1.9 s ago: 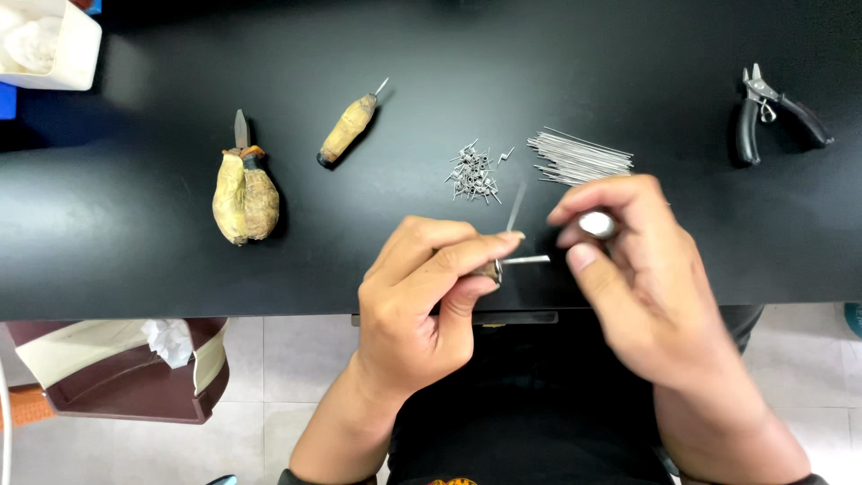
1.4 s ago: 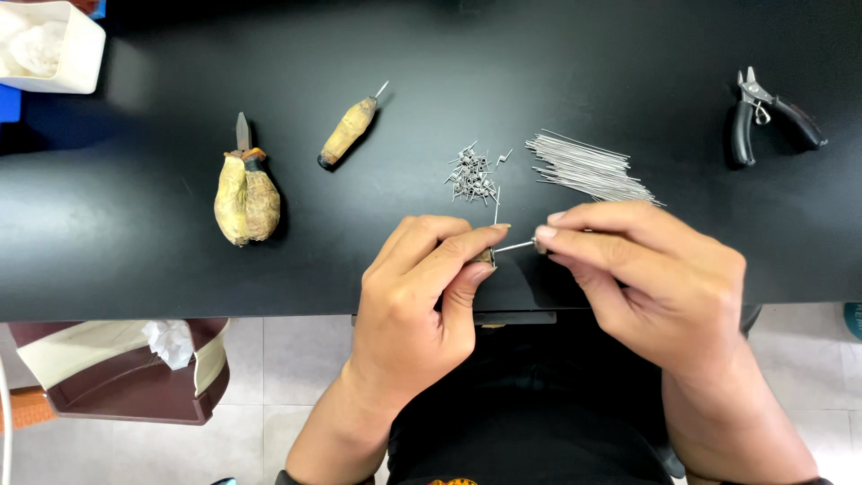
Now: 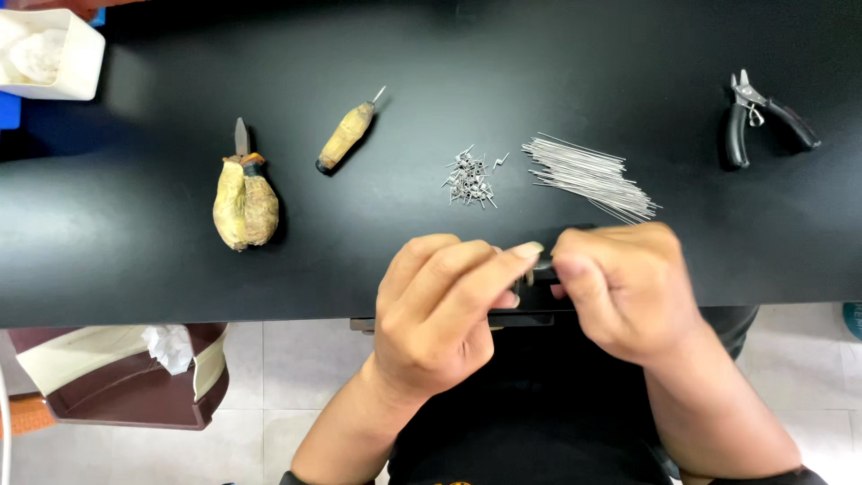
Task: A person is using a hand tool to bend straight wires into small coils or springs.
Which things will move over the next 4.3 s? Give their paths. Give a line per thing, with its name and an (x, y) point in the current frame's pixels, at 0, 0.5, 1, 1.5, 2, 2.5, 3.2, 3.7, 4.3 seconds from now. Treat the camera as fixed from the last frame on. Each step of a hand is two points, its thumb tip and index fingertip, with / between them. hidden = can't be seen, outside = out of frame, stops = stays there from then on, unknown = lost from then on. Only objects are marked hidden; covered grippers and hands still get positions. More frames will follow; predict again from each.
wooden-handled mandrel tool: (473, 267) (493, 262) (491, 262) (488, 259) (470, 252) (445, 224) (426, 213) (460, 259) (477, 297)
black cylindrical winding tool: (544, 269) (534, 254) (537, 254) (536, 249) (529, 240) hidden hidden (625, 223) hidden
thin metal wire: (511, 283) (508, 252) (511, 244) (511, 253) (500, 244) (491, 201) hidden hidden hidden
thin metal wire: hidden hidden hidden hidden hidden hidden hidden (554, 211) (511, 304)
left hand: (491, 257)/(527, 249) (485, 260)/(495, 254) (485, 259)/(488, 259) (485, 259)/(488, 256) (480, 262)/(470, 244) (457, 220)/(452, 210) (425, 206)/(431, 186) (469, 258)/(486, 220) (485, 289)/(518, 237)
right hand: (568, 253)/(575, 296) (554, 257)/(551, 257) (555, 261)/(539, 250) (553, 260)/(536, 241) (531, 243)/(516, 206) (616, 180)/(588, 182) (593, 168)/(607, 185) (566, 209)/(575, 233) (525, 266)/(519, 297)

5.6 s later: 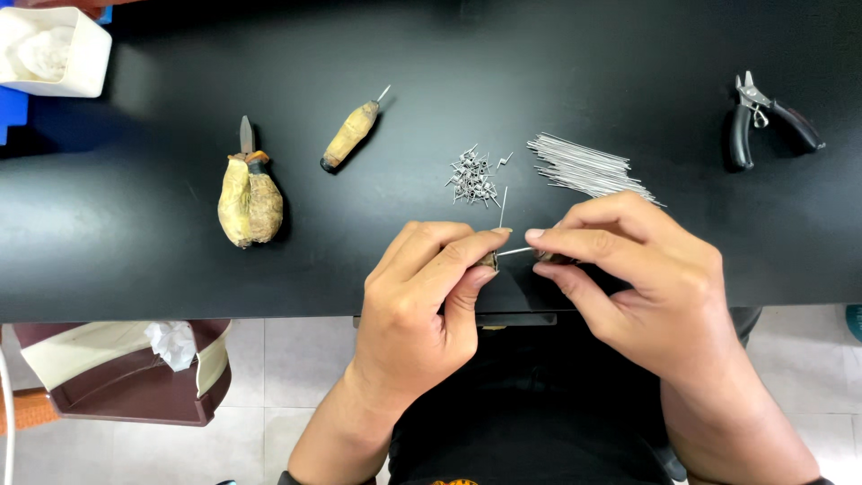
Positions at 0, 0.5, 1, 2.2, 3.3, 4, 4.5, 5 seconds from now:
wooden-handled mandrel tool: (486, 261) (489, 278) (493, 271) (472, 263) (498, 260) (437, 215) (428, 229) (462, 269)
black cylindrical winding tool: (551, 253) (527, 274) (535, 265) (541, 258) (538, 252) hidden hidden (618, 229)
thin metal wire: (502, 216) (511, 244) (504, 241) (514, 275) (516, 252) hidden hidden hidden
left hand: (480, 254)/(503, 236) (492, 274)/(510, 262) (491, 278)/(494, 268) (478, 245)/(528, 244) (472, 250)/(488, 281) (454, 209)/(442, 200) (437, 225)/(434, 188) (468, 267)/(488, 220)
right hand: (540, 247)/(532, 238) (533, 273)/(519, 276) (553, 275)/(532, 258) (563, 227)/(566, 297) (552, 217)/(578, 284) (588, 183)/(592, 194) (586, 176)/(593, 195) (566, 209)/(564, 224)

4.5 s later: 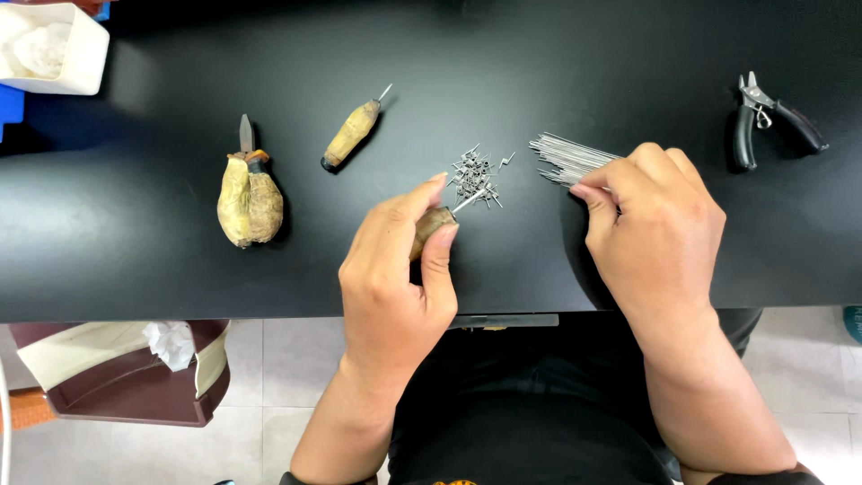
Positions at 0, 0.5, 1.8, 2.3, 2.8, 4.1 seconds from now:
wooden-handled mandrel tool: (431, 226) (466, 267) (484, 269) (483, 258) (501, 283) (488, 261)
black cylindrical winding tool: hidden (622, 227) (588, 241) (542, 246) (536, 278) (537, 255)
thin metal wire: hidden (552, 218) (512, 214) (496, 216) (528, 328) (517, 277)
left hand: (441, 222)/(438, 186) (473, 265)/(492, 217) (473, 255)/(504, 238) (476, 253)/(498, 235) (506, 292)/(518, 256) (491, 265)/(499, 247)
right hand: (589, 175)/(596, 194) (569, 207)/(568, 222) (575, 252)/(565, 232) (563, 234)/(541, 243) (553, 285)/(544, 275) (542, 257)/(543, 241)

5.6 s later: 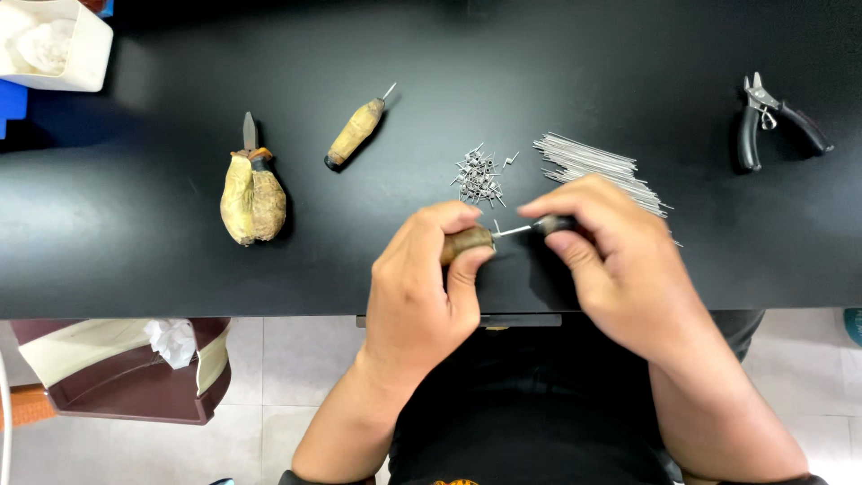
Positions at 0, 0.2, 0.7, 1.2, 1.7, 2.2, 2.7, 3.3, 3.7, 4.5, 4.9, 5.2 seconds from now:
wooden-handled mandrel tool: (467, 244) (456, 221) (428, 214) (473, 270) (484, 298) (484, 289) (484, 245) (484, 252) (502, 263) (505, 268) (476, 259) (492, 260)
black cylindrical winding tool: (555, 225) (631, 192) (620, 218) (608, 250) (589, 247) (572, 244) (556, 241) (548, 243) (537, 257) (539, 257) (543, 252) (538, 250)
thin metal wire: hidden hidden hidden (540, 261) (520, 307) (517, 301) (494, 222) (498, 214) (526, 308) (518, 294) (515, 271) (511, 229)
left hand: (478, 240)/(469, 218) (472, 218)/(467, 210) (434, 207)/(433, 187) (478, 265)/(505, 227) (498, 298)/(527, 250) (504, 294)/(523, 250) (477, 240)/(498, 215) (480, 248)/(501, 231) (502, 265)/(514, 239) (502, 264)/(520, 246) (483, 242)/(526, 234) (492, 263)/(488, 253)
right hand: (558, 232)/(526, 215) (604, 193)/(598, 170) (594, 175)/(603, 188) (548, 239)/(548, 253) (523, 282)/(524, 302) (534, 272)/(527, 292) (545, 256)/(539, 228) (557, 229)/(547, 237) (544, 263)/(548, 251) (566, 232)/(548, 254) (537, 254)/(530, 213) (550, 260)/(539, 247)

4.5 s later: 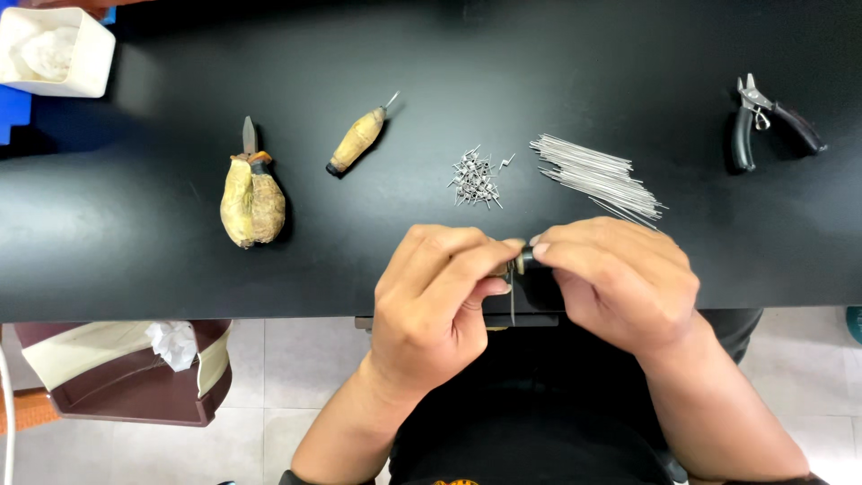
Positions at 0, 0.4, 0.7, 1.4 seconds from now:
wooden-handled mandrel tool: (498, 269) (471, 261) (486, 261) (473, 263)
thin metal wire: (512, 295) (510, 272) (504, 231) (513, 271)
left hand: (495, 265)/(513, 247) (477, 244)/(519, 236) (486, 264)/(482, 255) (477, 243)/(522, 241)
right hand: (559, 233)/(542, 255) (532, 255)/(525, 215) (543, 261)/(534, 248) (559, 223)/(568, 298)

